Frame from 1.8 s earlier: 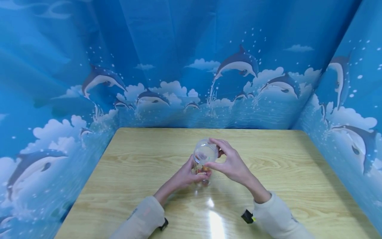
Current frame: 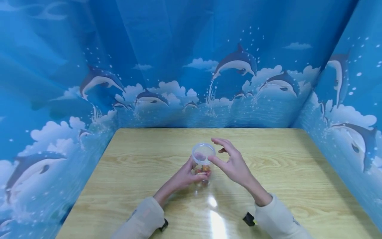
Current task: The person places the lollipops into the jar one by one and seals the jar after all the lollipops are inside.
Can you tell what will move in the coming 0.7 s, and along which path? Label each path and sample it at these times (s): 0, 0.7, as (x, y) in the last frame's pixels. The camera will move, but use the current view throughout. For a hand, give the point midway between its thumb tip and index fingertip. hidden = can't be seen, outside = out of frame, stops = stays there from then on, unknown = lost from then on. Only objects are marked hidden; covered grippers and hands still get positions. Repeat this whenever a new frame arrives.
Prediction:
right hand: (210, 149) (211, 156)

